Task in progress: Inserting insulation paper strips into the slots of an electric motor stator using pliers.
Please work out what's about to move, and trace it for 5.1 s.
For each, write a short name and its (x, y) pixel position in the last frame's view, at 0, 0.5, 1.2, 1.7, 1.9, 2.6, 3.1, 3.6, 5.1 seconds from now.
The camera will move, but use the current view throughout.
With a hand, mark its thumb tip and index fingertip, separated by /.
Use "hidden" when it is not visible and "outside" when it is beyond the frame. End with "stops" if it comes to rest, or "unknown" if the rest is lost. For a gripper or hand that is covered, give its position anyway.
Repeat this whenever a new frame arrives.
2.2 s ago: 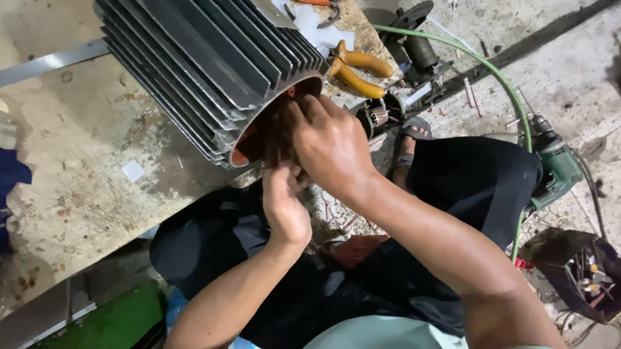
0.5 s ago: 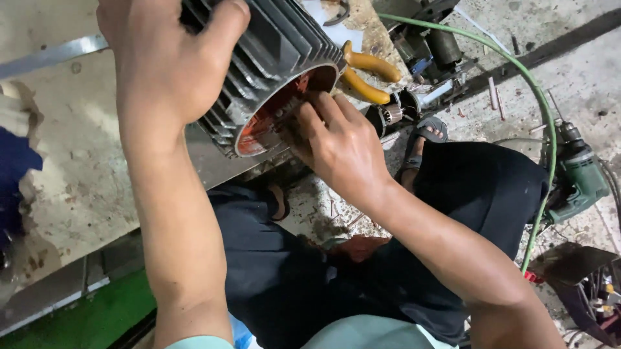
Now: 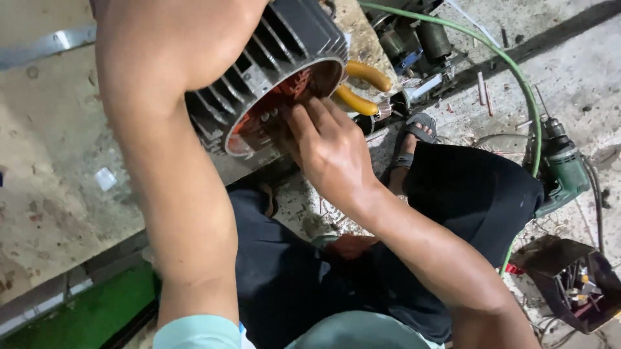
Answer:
finned electric motor stator: hidden hidden (244, 77) (241, 67) (237, 65) (185, 90) (209, 77) (203, 65) (184, 84)
yellow-handled long-nose pliers: (355, 83) (355, 83) (355, 83) (355, 83) (355, 83) (355, 83) (355, 83) (355, 83) (331, 52)
right hand: (286, 127)/(298, 113) (287, 112)/(292, 103) (286, 95)/(304, 89) (326, 90)/(364, 23) (329, 73)/(337, 34) (300, 95)/(305, 35) (331, 53)/(313, 21) (312, 73)/(302, 60) (345, 91)/(349, 27)

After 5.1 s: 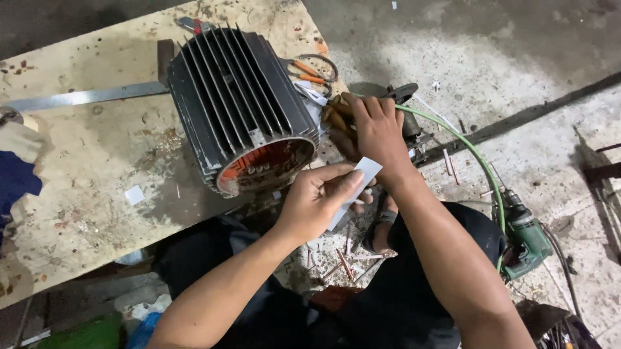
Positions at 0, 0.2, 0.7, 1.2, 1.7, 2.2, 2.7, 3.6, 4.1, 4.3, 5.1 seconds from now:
yellow-handled long-nose pliers: (332, 109) (352, 100) (405, 158) (406, 174) (400, 184) (383, 185) (375, 182) (384, 171) (365, 174) (366, 163) (353, 180)
white insulation paper strip: (357, 186) (355, 178) (349, 184) (345, 181) (342, 184) (342, 179) (321, 177) (323, 170) (302, 176) (310, 162) (305, 171)
left hand: (364, 178)/(372, 175) (360, 180)/(367, 174) (355, 184)/(356, 173) (349, 180)/(354, 172) (358, 182)/(361, 172) (351, 167)/(352, 163) (344, 171)/(347, 167) (332, 165)/(329, 155) (331, 163)/(330, 157) (323, 157)/(321, 148) (318, 170)/(317, 156)
right hand: (340, 137)/(344, 94) (356, 123)/(363, 81) (368, 175)/(360, 171) (359, 181)/(362, 176) (370, 170)/(374, 180) (358, 168)/(365, 180) (347, 174)/(352, 170) (345, 179)/(359, 184) (327, 166)/(348, 181) (335, 180)/(342, 174) (342, 180)/(342, 172)

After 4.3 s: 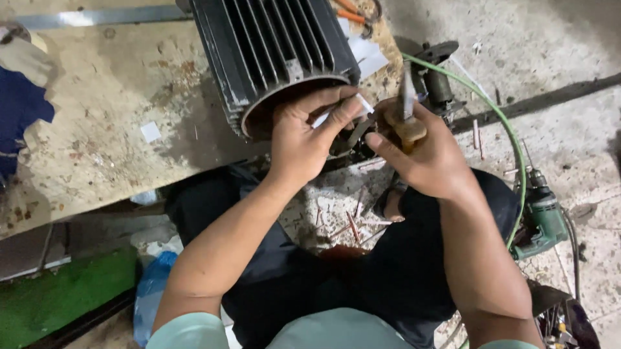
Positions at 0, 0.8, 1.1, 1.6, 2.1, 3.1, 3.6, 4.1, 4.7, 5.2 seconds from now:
yellow-handled long-nose pliers: (408, 118) (387, 137) (389, 139) (395, 147) (415, 142) (431, 128) (417, 147) (421, 141) (422, 146) (427, 144)
white insulation paper strip: (347, 110) (337, 121) (341, 124) (366, 127) (372, 135) (370, 137) (362, 134) (363, 140) (368, 141) (360, 148)
left hand: (364, 103)/(362, 93) (356, 119)/(356, 103) (359, 121)/(361, 105) (363, 115)/(355, 101) (367, 141)/(378, 115) (368, 139)/(375, 123) (363, 137)/(372, 118) (372, 129)/(375, 116) (372, 130)/(372, 119) (370, 132)/(374, 123)
right hand: (371, 134)/(379, 128) (375, 136)/(376, 127) (370, 143)/(376, 127) (353, 163)/(364, 154) (374, 136)/(387, 132) (389, 137)/(385, 131) (378, 131)/(387, 141) (380, 129)/(386, 122) (382, 129)/(391, 120) (380, 134)/(385, 127)

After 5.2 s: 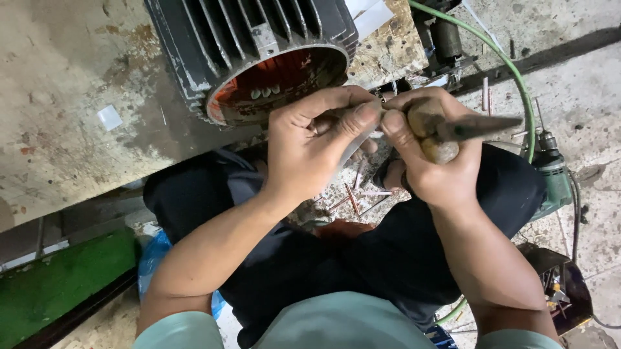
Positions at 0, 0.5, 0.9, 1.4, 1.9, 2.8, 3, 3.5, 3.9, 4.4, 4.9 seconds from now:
yellow-handled long-nose pliers: (444, 131) (398, 136) (385, 141) (391, 141) (388, 137) (403, 28) (373, 39) stops
white insulation paper strip: (361, 138) (352, 121) (342, 128) (347, 125) (344, 119) (347, 121) (349, 116) (348, 137) (370, 110) (366, 157) (353, 109)
left hand: (374, 119)/(378, 106) (360, 124)/(363, 88) (352, 128)/(356, 92) (354, 124)/(356, 82) (357, 119)/(358, 78) (352, 106)/(359, 71) (349, 102)/(360, 79) (342, 112)/(356, 87) (372, 125)/(369, 95) (375, 119)/(374, 99) (348, 108)/(340, 96)
right hand: (385, 118)/(391, 107) (380, 152)/(372, 114) (365, 156)/(367, 119) (371, 159)/(361, 118) (358, 143)/(370, 115) (392, 57)/(417, 4) (364, 51)/(376, 14) (351, 135)/(353, 126) (380, 108)/(389, 97) (391, 100)/(386, 89) (363, 137)/(370, 83)

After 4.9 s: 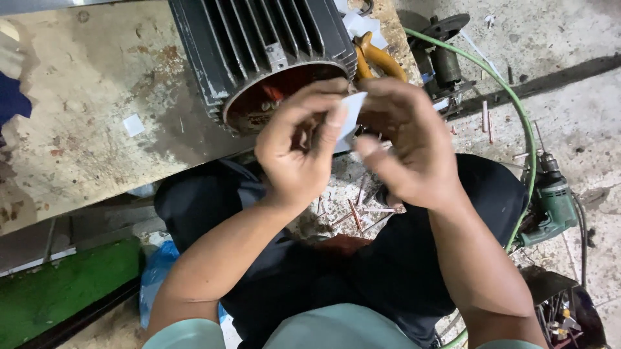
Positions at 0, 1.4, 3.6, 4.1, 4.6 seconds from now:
finned electric motor stator: (264, 56) (264, 56) hidden (297, 49) (300, 55)
white insulation paper strip: (348, 118) (357, 158) (304, 99) hidden hidden
left hand: (344, 117)/(337, 107) (367, 131)/(364, 114) unknown
right hand: (358, 143)/(364, 96) (375, 113)/(379, 104) (318, 113)/(324, 112) (307, 95)/(309, 94) (308, 99)/(310, 94)

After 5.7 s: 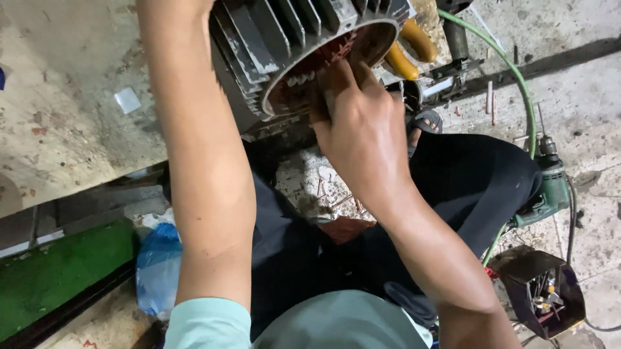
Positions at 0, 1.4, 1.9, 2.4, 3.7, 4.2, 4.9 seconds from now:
finned electric motor stator: (306, 47) (289, 37) (283, 25) outside stops
yellow-handled long-nose pliers: (408, 47) (408, 47) (408, 47) (403, 31) (462, 29) (514, 17) (565, 60)
white insulation paper strip: hidden hidden hidden hidden (413, 44) (364, 76) (457, 108)
left hand: (233, 46)/(221, 36) (261, 31)/(243, 17) unknown
right hand: (324, 107)/(333, 66) (324, 68)/(340, 60) (347, 81)/(364, 74) (392, 43)/outside (437, 47)/(456, 19) (473, 31)/(492, 24) (478, 94)/(512, 27)

